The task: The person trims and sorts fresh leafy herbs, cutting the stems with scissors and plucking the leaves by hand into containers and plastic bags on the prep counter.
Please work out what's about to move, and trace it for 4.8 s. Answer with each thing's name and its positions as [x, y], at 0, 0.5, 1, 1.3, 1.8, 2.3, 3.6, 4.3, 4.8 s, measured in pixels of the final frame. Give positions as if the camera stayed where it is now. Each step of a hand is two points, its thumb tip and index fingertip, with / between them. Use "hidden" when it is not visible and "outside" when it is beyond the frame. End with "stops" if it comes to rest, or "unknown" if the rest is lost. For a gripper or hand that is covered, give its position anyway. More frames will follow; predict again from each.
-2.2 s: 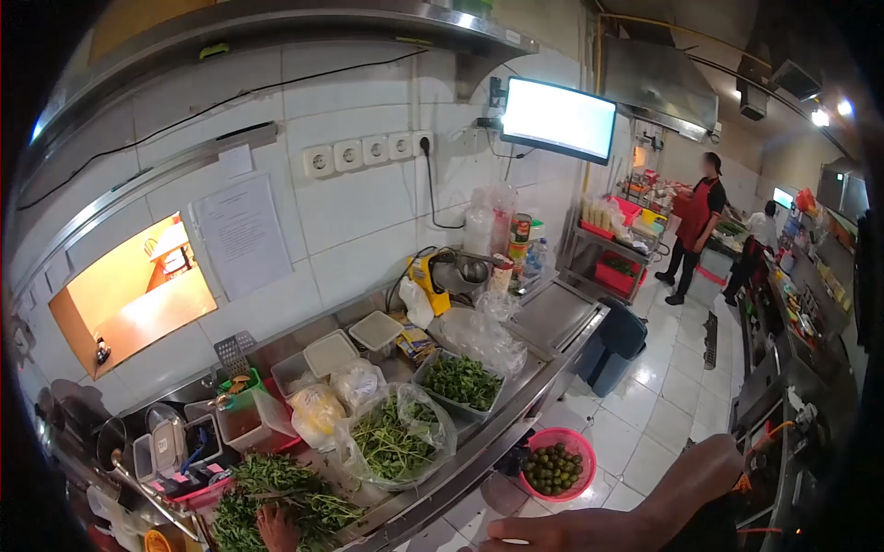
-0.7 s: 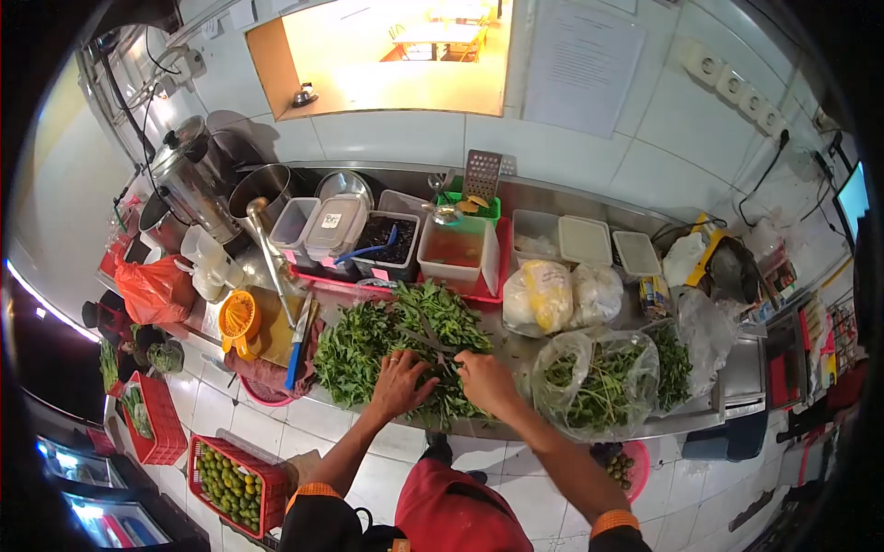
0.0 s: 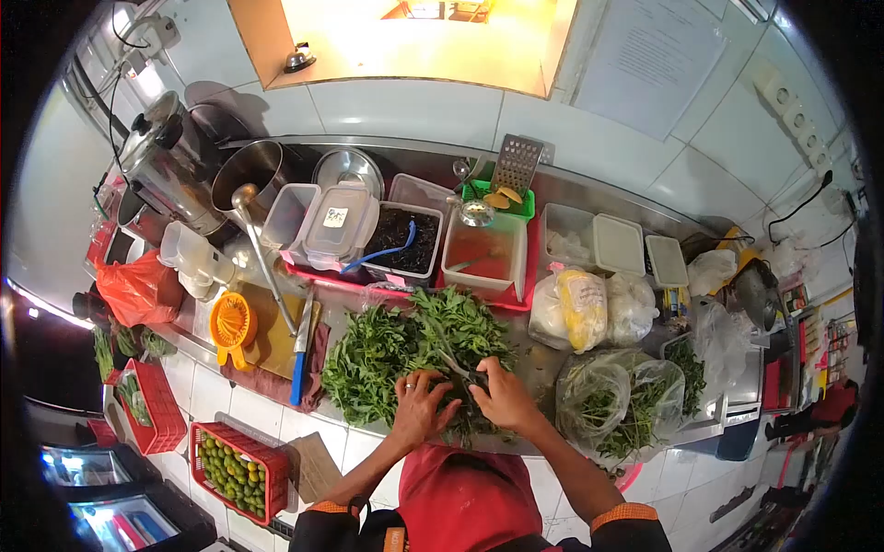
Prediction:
black-handled scissors: [461, 370] [483, 381] [496, 387] [540, 377] [586, 382] [615, 385] [604, 391] stops
left hand: [455, 403]/[449, 385] [481, 379]/[490, 366] [476, 399]/[474, 384] [427, 402]/[422, 395] [496, 411]/[511, 392] [496, 372]/[513, 354] [490, 356]/[457, 347] [481, 379]/[457, 360] [474, 373]/[468, 353]
right hand: [476, 387]/[485, 368] [500, 404]/[512, 385] [498, 432]/[497, 393] [532, 413]/[537, 367] [581, 421]/[586, 375] [605, 425]/[613, 379] [595, 432]/[600, 390] [591, 439]/[597, 397] [590, 440]/[596, 397]

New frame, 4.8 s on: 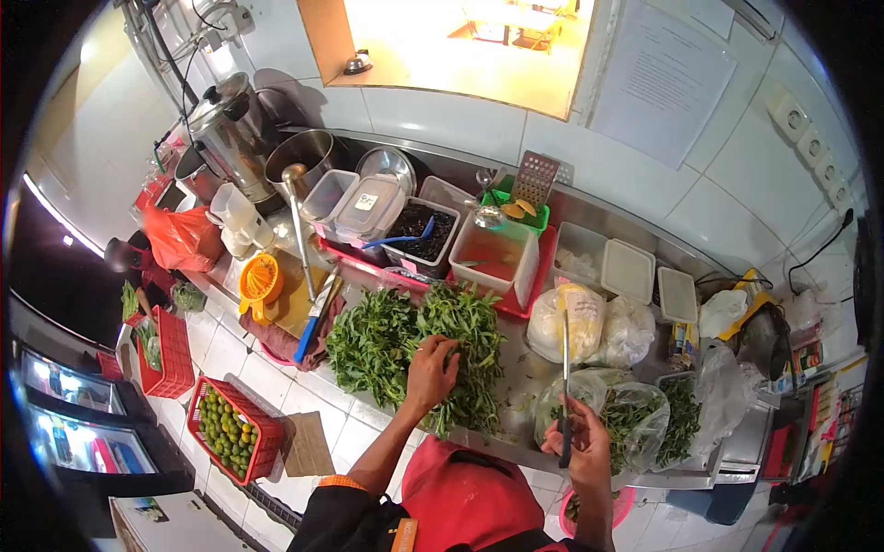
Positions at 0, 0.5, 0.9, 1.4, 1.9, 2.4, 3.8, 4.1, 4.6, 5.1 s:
black-handled scissors: [565, 392] [556, 386] [548, 383] [556, 387] [542, 391] [557, 399] [482, 382] [397, 336] [377, 341] [416, 325]
left hand: [459, 359]/[457, 339] [367, 354]/[360, 347] [331, 351]/[328, 352] [351, 368]/[352, 383] [398, 374]/[371, 368] [391, 373]/[381, 367] [385, 378]/[382, 378] [383, 380]/[377, 377] [381, 375]/[372, 369] [378, 359]/[371, 350]
right hand: [547, 438]/[564, 399] [539, 428]/[554, 394] [532, 427]/[545, 393] [539, 429]/[552, 396] [530, 434]/[541, 400] [542, 439]/[554, 406] [473, 409]/[487, 374] [407, 360]/[409, 336] [393, 364]/[387, 337] [411, 356]/[426, 330]

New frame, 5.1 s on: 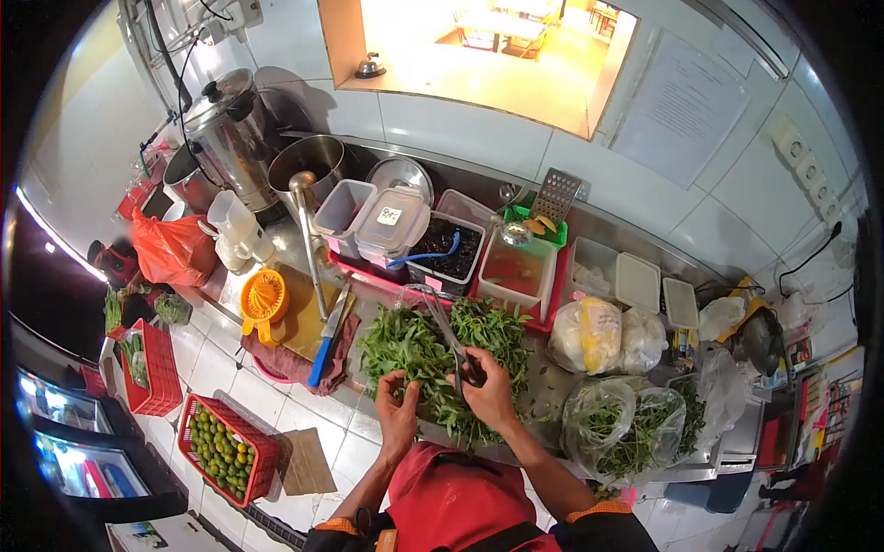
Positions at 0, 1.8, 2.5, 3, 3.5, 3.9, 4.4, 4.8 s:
black-handled scissors: [454, 346] hidden hidden [551, 403] [549, 392] [556, 399] [578, 413] [631, 447]
leafy herb sprig: hidden hidden hidden hidden hidden [459, 350] [508, 300] [582, 294]

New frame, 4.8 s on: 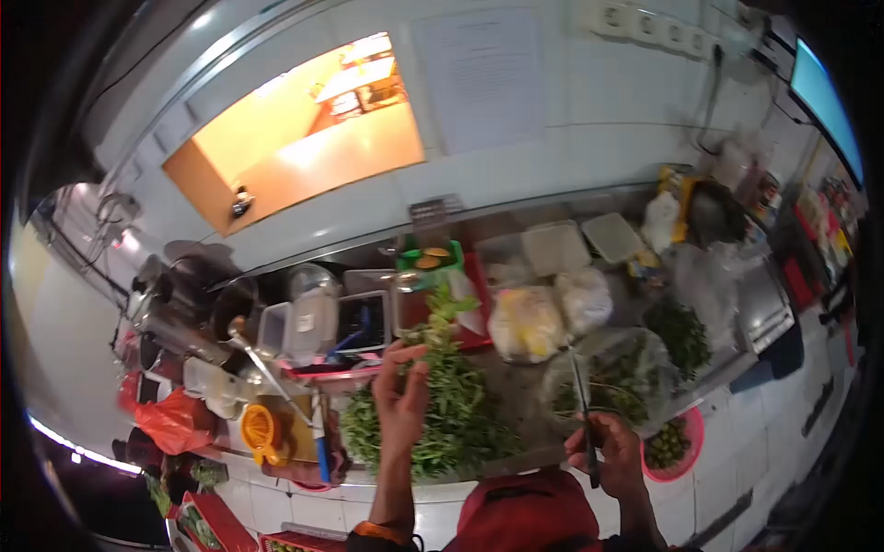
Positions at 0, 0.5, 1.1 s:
black-handled scissors: [586, 418] [669, 434] [701, 416]
leafy herb sprig: [441, 316] [578, 328] [670, 304]
left hand: [423, 365]/[422, 354] [567, 373]/[563, 373] [651, 326]/[648, 341]
right hand: [568, 461]/[585, 415] [662, 469]/[668, 432] [695, 450]/[698, 412]

